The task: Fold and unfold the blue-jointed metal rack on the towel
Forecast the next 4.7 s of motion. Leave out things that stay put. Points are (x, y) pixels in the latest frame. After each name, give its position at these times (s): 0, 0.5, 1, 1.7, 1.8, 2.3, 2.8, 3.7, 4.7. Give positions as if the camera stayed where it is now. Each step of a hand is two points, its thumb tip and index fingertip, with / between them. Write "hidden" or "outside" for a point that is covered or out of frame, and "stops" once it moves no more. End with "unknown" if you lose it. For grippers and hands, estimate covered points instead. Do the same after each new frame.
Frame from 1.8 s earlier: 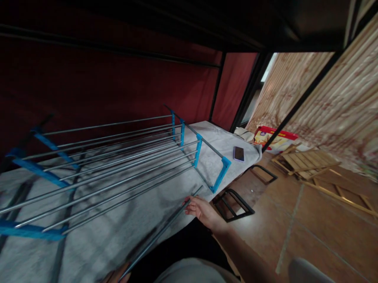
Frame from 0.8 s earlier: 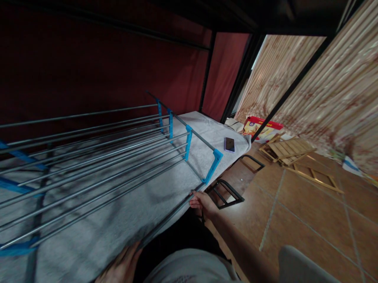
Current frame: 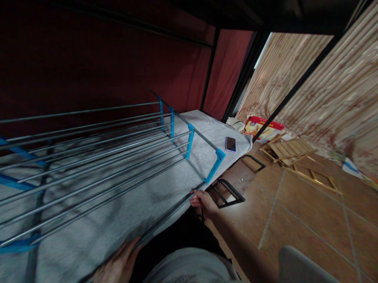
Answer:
metal rack with blue joints: (120, 158) (120, 158) (120, 158) (120, 158) (120, 158) (120, 158) (119, 174) (111, 178) (113, 175)
gray metal rod: (161, 222) (160, 222) (159, 222) (141, 241) (144, 240) (142, 243) (152, 235) (148, 239) (150, 232)
left hand: (136, 249)/(140, 239) (134, 248)/(139, 240) (135, 247)/(141, 237) (108, 275)/(112, 261) outside outside outside outside outside
right hand: (193, 190)/(193, 193) (192, 189)/(193, 193) (188, 194)/(187, 203) (173, 211)/(174, 216) (173, 211)/(174, 215) (175, 210)/(176, 214) (176, 212)/(177, 212) outside outside/(87, 282)

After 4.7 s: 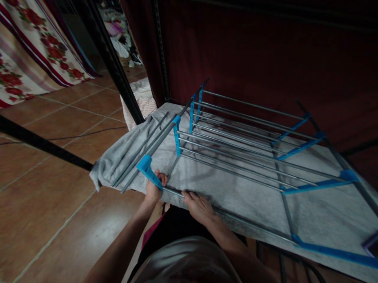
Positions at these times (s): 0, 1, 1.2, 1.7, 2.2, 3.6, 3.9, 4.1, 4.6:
left hand: (159, 169)/(162, 183) (158, 170)/(162, 184) (158, 170)/(162, 184) (157, 169)/(161, 184) (158, 166)/(158, 179) (158, 121)/(163, 122) (177, 118)/(177, 118) (176, 118)/(179, 120) (177, 119)/(179, 121)
right hand: (185, 201)/(181, 194) (185, 200)/(181, 194) (184, 200)/(181, 195) (205, 208)/(203, 202) (211, 209)/(212, 209) (228, 149)/(225, 141) (226, 144)/(224, 140) stops

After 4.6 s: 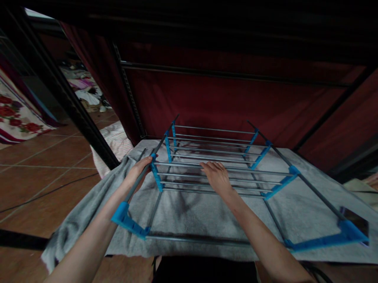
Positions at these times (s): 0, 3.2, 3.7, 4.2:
left hand: (153, 158)/(156, 159) (125, 217)/(127, 211) unknown
right hand: (202, 170)/(200, 167) (214, 223)/(207, 216) stops

